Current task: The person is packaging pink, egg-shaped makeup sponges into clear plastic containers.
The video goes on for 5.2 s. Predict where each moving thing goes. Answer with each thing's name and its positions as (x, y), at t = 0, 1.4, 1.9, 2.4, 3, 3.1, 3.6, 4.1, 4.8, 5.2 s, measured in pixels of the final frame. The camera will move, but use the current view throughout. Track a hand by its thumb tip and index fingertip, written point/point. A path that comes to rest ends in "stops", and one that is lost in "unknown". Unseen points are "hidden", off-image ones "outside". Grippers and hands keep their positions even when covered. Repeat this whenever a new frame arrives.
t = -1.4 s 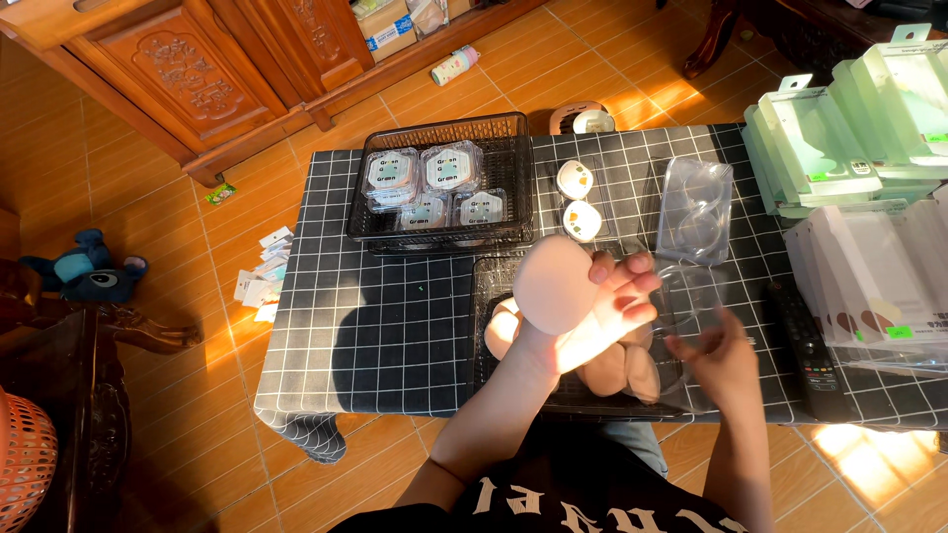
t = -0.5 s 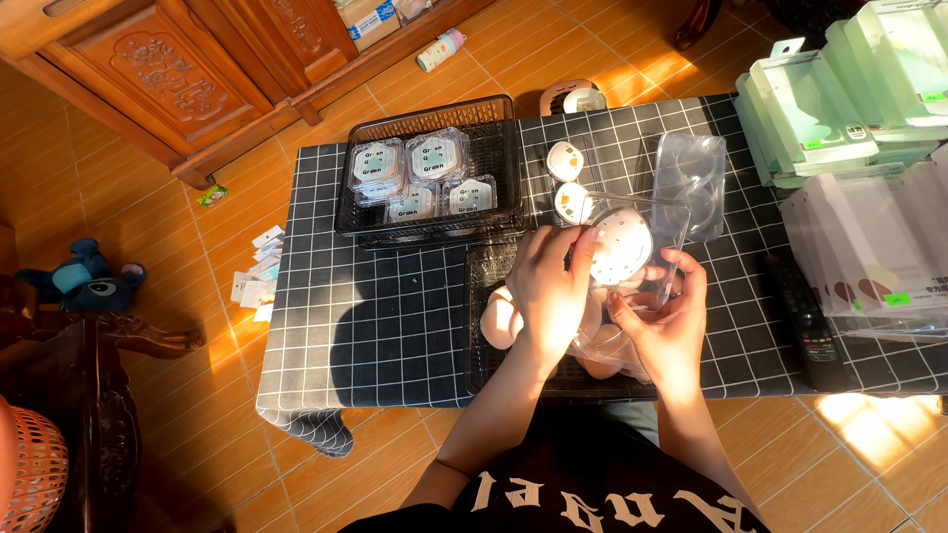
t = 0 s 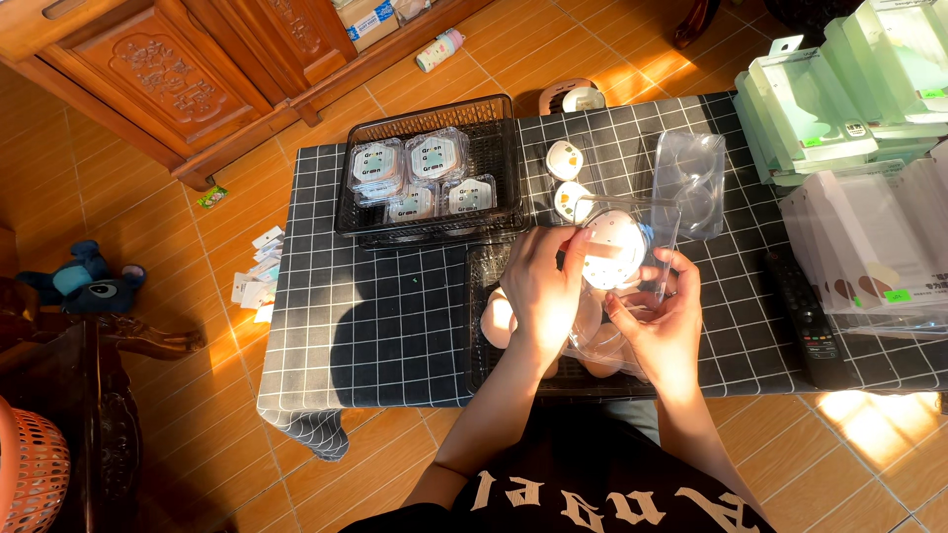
clear two-cavity plastic tray: (622, 281) (607, 302) (605, 313) (616, 320) (619, 322) (621, 320) (620, 305) (698, 275) (687, 298) (661, 293)
pink dotted makeup puff with strap: (610, 249) (600, 269) (592, 283) (604, 285) (610, 287) (612, 286) (607, 264) (694, 236) (677, 260) (652, 258)
white-backed patterned makeup puff: hidden hidden hidden hidden hidden hidden hidden (619, 267) (611, 246) (582, 245)
left hand: (584, 234)/(572, 238) (583, 263)/(579, 263) (590, 256)/(580, 254) (582, 269)/(572, 258) (599, 294)/(576, 251) (596, 290)/(577, 250) (580, 265)/(570, 237) (561, 265)/(564, 258) (595, 250)/(598, 245) (562, 260)/(555, 234)
right hand: (602, 297)/(655, 251) (607, 268)/(618, 265) (597, 275)/(606, 276) (619, 264)/(636, 258) (626, 266)/(653, 254) (627, 266)/(650, 250) (624, 306)/(629, 272) (709, 273)/(703, 265) (699, 296)/(691, 278) (670, 292)/(667, 271)

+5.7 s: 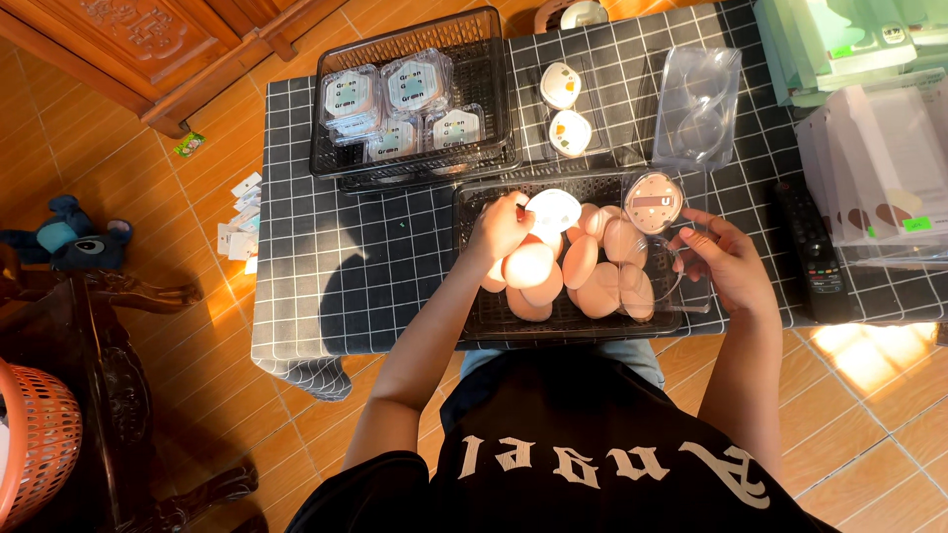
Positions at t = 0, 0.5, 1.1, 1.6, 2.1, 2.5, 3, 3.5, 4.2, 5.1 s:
clear two-cavity plastic tray: (662, 240) (683, 237) (675, 240) (675, 243) (695, 238) (698, 241) (705, 227) (693, 232) (693, 156) (665, 162)
pink dotted makeup puff with strap: (653, 203) (675, 197) (667, 202) (666, 205) (690, 197) (690, 203) (706, 185) (691, 192) (696, 109) (672, 114)
pink dotted makeup puff with strap: (624, 243) (624, 243) (624, 243) (624, 243) (624, 243) (633, 228) (601, 245) (602, 248) (634, 205) (629, 206)
white-backed patterned makeup puff: (581, 261) (575, 257) (567, 253) (512, 210) stops
left hand: (531, 214)/(526, 207) (574, 241)/(576, 246) (578, 256)/(572, 238) (487, 213)/(495, 203) (597, 236)/(611, 225) (610, 215)/(632, 215) (586, 228)/(576, 230) (584, 243)/(578, 232) (600, 234)/(589, 217) (606, 235)/(593, 226)
right hand: (675, 230)/(676, 214) (708, 229)/(697, 210) (680, 245)/(685, 215) (682, 248)/(682, 218) (706, 245)/(704, 215) (710, 247)/(708, 219) (718, 239)/(718, 214) (702, 241)/(702, 217) (704, 173)/(763, 139) (655, 193)/(745, 137)

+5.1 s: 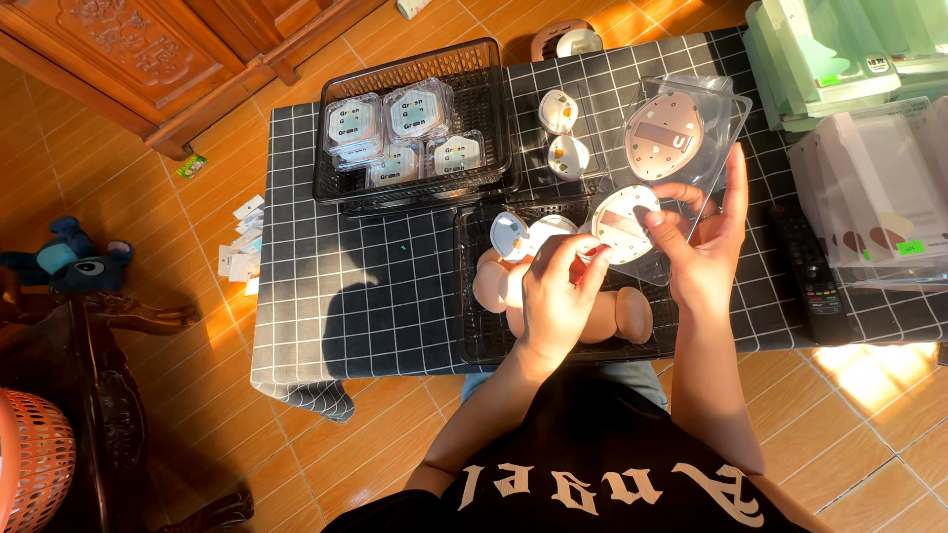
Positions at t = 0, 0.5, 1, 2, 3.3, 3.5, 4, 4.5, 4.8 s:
clear two-cavity plastic tray: (659, 181) (646, 175) (607, 181) (605, 196) (635, 232) (604, 262) (609, 256) (598, 273) (601, 274)
pink dotted makeup puff with strap: (664, 136) (644, 131) (601, 134) (602, 153) (649, 192) (610, 216) (615, 218) (602, 238) (604, 238)
pink dotted makeup puff with strap: (625, 224) (613, 229) (592, 230) (589, 245) (603, 273) (606, 301) (606, 296) (605, 309) (607, 310)
left hand: (603, 251)/(591, 243) (592, 256)/(576, 217) (562, 233)/(551, 204) (581, 245)/(567, 214) (574, 249)/(548, 207) (583, 232)/(577, 199) (572, 210)/(576, 214) (575, 214)/(584, 211) (575, 215)/(591, 209)
right hand: (650, 211)/(734, 157) (616, 251)/(714, 159) (590, 268)/(662, 173) (584, 267)/(642, 192) (660, 220)/(645, 206) (628, 226)/(622, 224) (647, 215)/(625, 224) (643, 231)/(622, 223) (643, 230)/(624, 217)

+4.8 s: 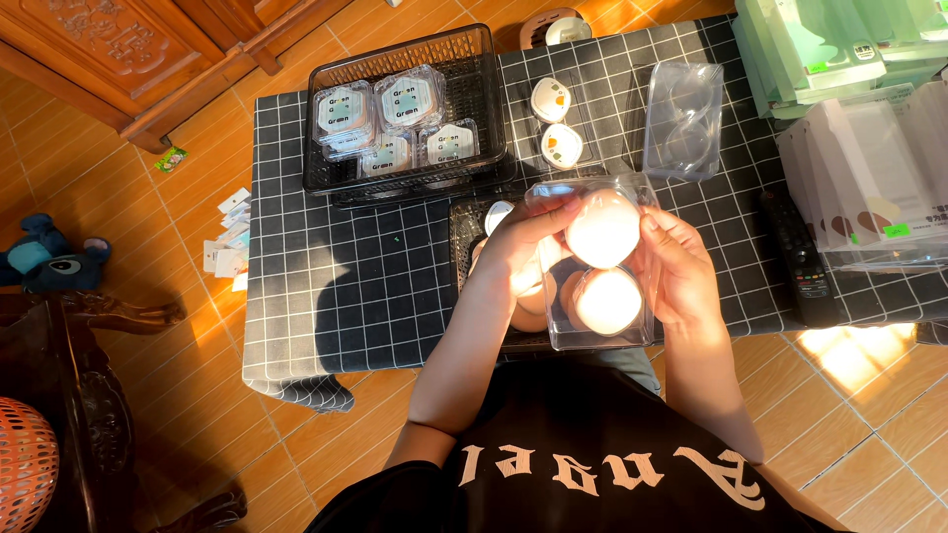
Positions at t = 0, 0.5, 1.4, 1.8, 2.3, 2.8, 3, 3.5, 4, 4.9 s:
clear two-cavity plastic tray: (600, 265) (623, 258) (606, 77) (632, 95) (635, 108) stops
pink dotted makeup puff with strap: (603, 228) (641, 208) (610, 46) (631, 67) (628, 85) stops
pink dotted makeup puff with strap: (606, 301) (613, 295) (604, 99) (633, 117) (637, 131) stops
stack of clear plastic trays: (683, 121) (683, 121) (683, 121) (683, 121) (704, 122) (615, 183) (594, 231) (585, 245) (599, 227) (592, 256)
left hand: (573, 206)/(588, 199) (597, 289)/(622, 309) (596, 112)/(584, 115) (622, 123)/(609, 137) (630, 146)/(627, 152) (597, 230)/(570, 186) (597, 243)/(583, 218) (561, 254)/(529, 211) (597, 275)/(571, 222) (581, 288)/(569, 227)
right hand: (641, 220)/(621, 208) (658, 204)/(633, 218) (678, 197)/(689, 184) (658, 165)/(705, 121) (676, 176)/(710, 141) (701, 235)/(642, 201) (688, 271)/(602, 234) (630, 229)/(580, 227) (593, 263)/(611, 201) (588, 270)/(604, 221)

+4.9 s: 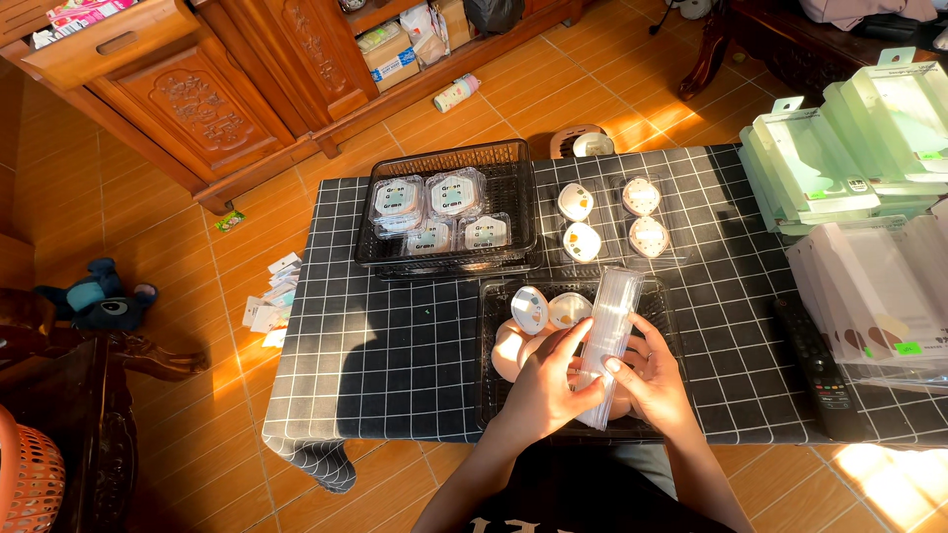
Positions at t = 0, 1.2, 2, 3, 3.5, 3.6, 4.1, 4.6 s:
stack of clear plastic trays: (609, 346) (632, 320) (629, 317) (633, 329) (625, 326) (624, 327) (470, 314) (430, 353)
clear two-cavity plastic tray: hidden hidden hidden hidden (634, 333) (632, 335) (686, 325) (648, 309)
left hand: (598, 376)/(588, 318) (597, 363)/(584, 293) (602, 366)/(601, 300) (627, 366)/(605, 297) (611, 360)/(601, 294) (606, 358)/(595, 294) (468, 346)/(437, 296) (465, 366)/(462, 349)
right hand: (605, 360)/(620, 314) (612, 343)/(618, 348) (617, 346)/(621, 347) (624, 347)/(620, 350) (627, 345)/(630, 355) (627, 347)/(629, 359) (739, 327)/(728, 338) (693, 330)/(684, 337)

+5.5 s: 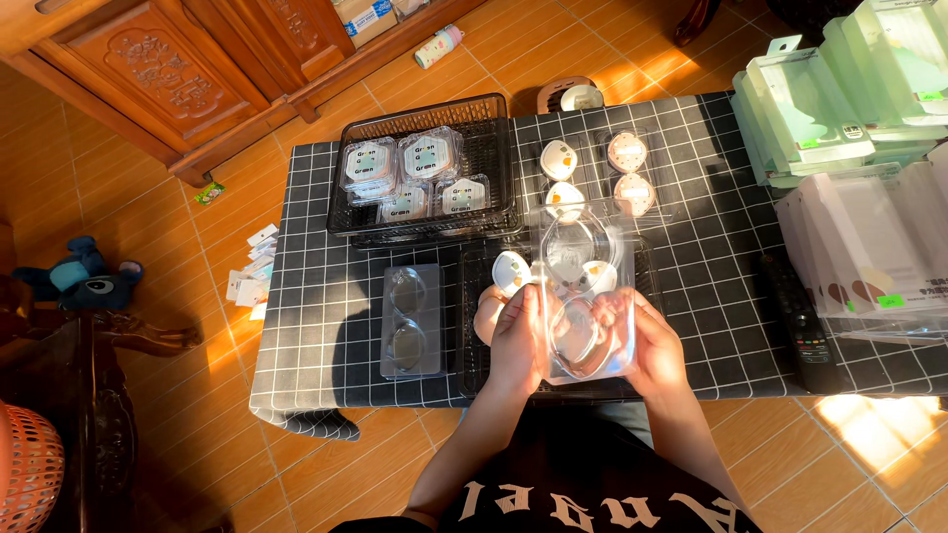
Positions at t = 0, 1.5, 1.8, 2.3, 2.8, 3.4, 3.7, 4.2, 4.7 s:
white-backed patterned makeup puff: (511, 272) (511, 272) (511, 272) (511, 272) (511, 272) (511, 272) (510, 273) (524, 277) (602, 257)
clear two-cavity plastic tray: (587, 295) (585, 295) (589, 289) (572, 283) (620, 284) (653, 268) (652, 268) (648, 273) (620, 290)
left hand: (531, 284)/(542, 308) (538, 303)/(534, 273) (557, 311)/(547, 271) (573, 314)/(559, 282) (603, 350)/(615, 321) (501, 281)/(503, 268) (499, 271)/(512, 254) (499, 273)/(507, 265) (603, 228)/(599, 219)
right hand: (623, 302)/(608, 299) (624, 305)/(599, 283) (623, 297)/(596, 277) (622, 304)/(605, 266) (645, 300)/(605, 260) (707, 285)/(639, 250) (701, 289)/(637, 251) (699, 290)/(630, 255) (669, 306)/(595, 273)

